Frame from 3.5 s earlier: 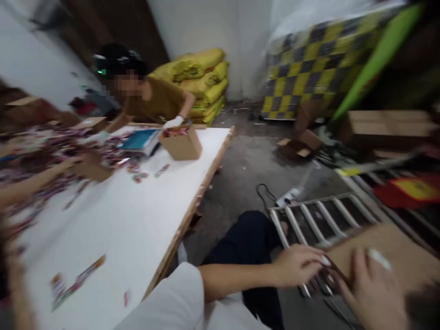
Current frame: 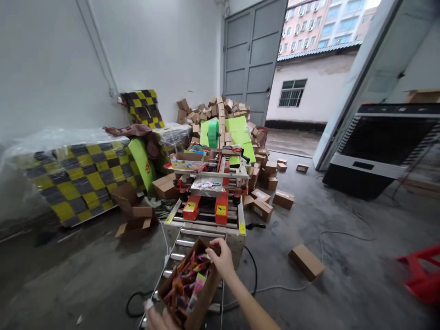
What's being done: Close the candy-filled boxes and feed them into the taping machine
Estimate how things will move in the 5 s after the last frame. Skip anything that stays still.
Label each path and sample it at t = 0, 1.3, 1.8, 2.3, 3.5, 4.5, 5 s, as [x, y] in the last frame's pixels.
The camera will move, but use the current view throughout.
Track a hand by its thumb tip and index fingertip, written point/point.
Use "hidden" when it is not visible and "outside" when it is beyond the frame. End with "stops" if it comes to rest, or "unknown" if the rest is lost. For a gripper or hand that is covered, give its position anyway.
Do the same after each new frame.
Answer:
brown cardboard candy box: [190, 284] [201, 288] [203, 281] [205, 214] hidden hidden hidden
left hand: [176, 299]/[155, 293] [197, 282]/[190, 278] [195, 276]/[193, 263] outside unknown
right hand: [209, 247]/[211, 243] [205, 243]/[204, 237] outside/[192, 289] [199, 220]/[203, 208] outside unknown

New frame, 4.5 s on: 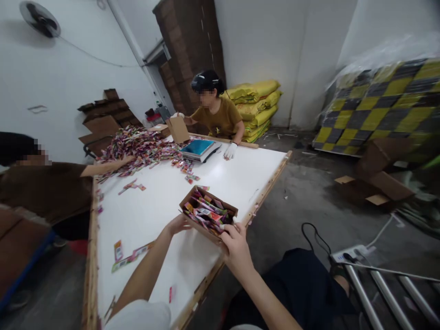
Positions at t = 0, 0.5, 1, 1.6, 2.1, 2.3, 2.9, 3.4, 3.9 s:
brown cardboard candy box: [209, 214] [253, 211] outside outside outside outside outside outside outside
right hand: [223, 237]/[219, 239] [274, 244]/[279, 226] outside outside outside outside outside outside outside

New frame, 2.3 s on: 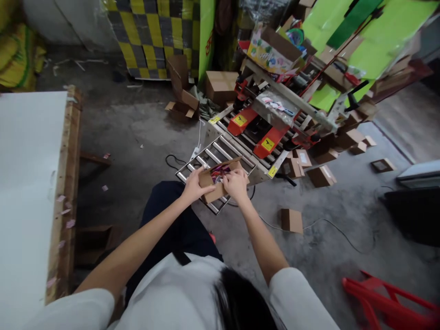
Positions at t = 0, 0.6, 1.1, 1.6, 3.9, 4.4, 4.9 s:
left hand: [214, 188]/[205, 167] [215, 190]/[213, 189] [222, 183]/[220, 165] [220, 179]/[215, 165] unknown
right hand: [224, 177]/[223, 180] [229, 184]/[236, 174] [232, 184]/[235, 172] [221, 185]/[229, 170] [197, 201]/[207, 184] stops

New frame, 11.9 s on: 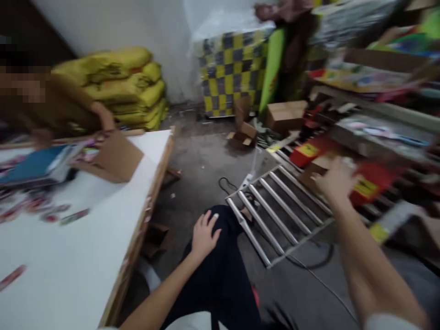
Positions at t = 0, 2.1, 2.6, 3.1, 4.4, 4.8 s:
brown cardboard candy box: [110, 156] hidden [176, 186] [275, 210] [263, 210] [269, 213]

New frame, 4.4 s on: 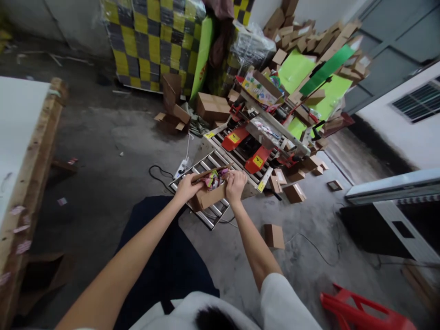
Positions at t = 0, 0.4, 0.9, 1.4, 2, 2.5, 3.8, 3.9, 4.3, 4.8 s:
brown cardboard candy box: [212, 187] [216, 188] [212, 189] [214, 191] [220, 192] [226, 180] hidden hidden hidden hidden
left hand: [203, 183]/[201, 177] [202, 185]/[204, 176] [203, 184]/[204, 174] [202, 205]/[210, 188] [201, 207]/[209, 194] [146, 231]/[147, 215] [149, 217]/[150, 217] unknown
right hand: [230, 175]/[226, 173] [210, 181]/[209, 183] [211, 177]/[212, 180] [233, 177]/[231, 173] [196, 210]/[207, 188] [210, 191]/[216, 176] [194, 216]/[197, 204] [192, 218]/[195, 205] [192, 220]/[193, 206] [195, 217]/[198, 206]

